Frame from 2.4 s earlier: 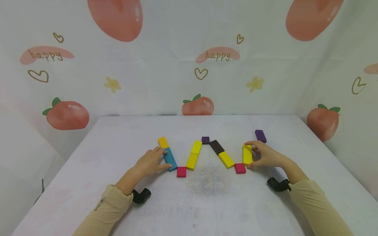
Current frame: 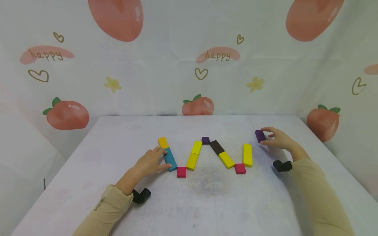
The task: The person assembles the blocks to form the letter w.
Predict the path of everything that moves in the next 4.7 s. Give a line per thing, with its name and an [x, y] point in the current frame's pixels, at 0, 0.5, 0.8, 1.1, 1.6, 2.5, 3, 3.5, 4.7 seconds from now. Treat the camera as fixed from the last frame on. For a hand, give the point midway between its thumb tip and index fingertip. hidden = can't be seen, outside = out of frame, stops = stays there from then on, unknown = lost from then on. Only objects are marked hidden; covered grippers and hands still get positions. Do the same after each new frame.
purple rectangular block: [260, 136] [261, 136] [260, 136] [260, 136] [260, 135] [255, 135] [251, 136] [248, 137] [247, 138]
right hand: [260, 136] [259, 137] [259, 137] [259, 137] [259, 136] [254, 135] [249, 136] [247, 137] [246, 139]

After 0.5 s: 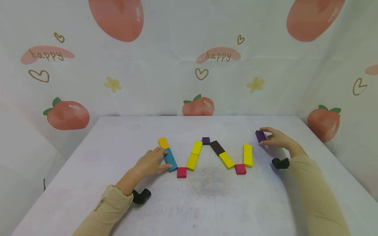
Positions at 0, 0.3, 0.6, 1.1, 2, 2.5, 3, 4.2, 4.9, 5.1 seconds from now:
purple rectangular block: [261, 136] [261, 136] [260, 136] [261, 136] [256, 135] [252, 136] [249, 138] stops
right hand: [259, 137] [259, 137] [259, 137] [260, 136] [255, 135] [250, 136] [247, 138] stops

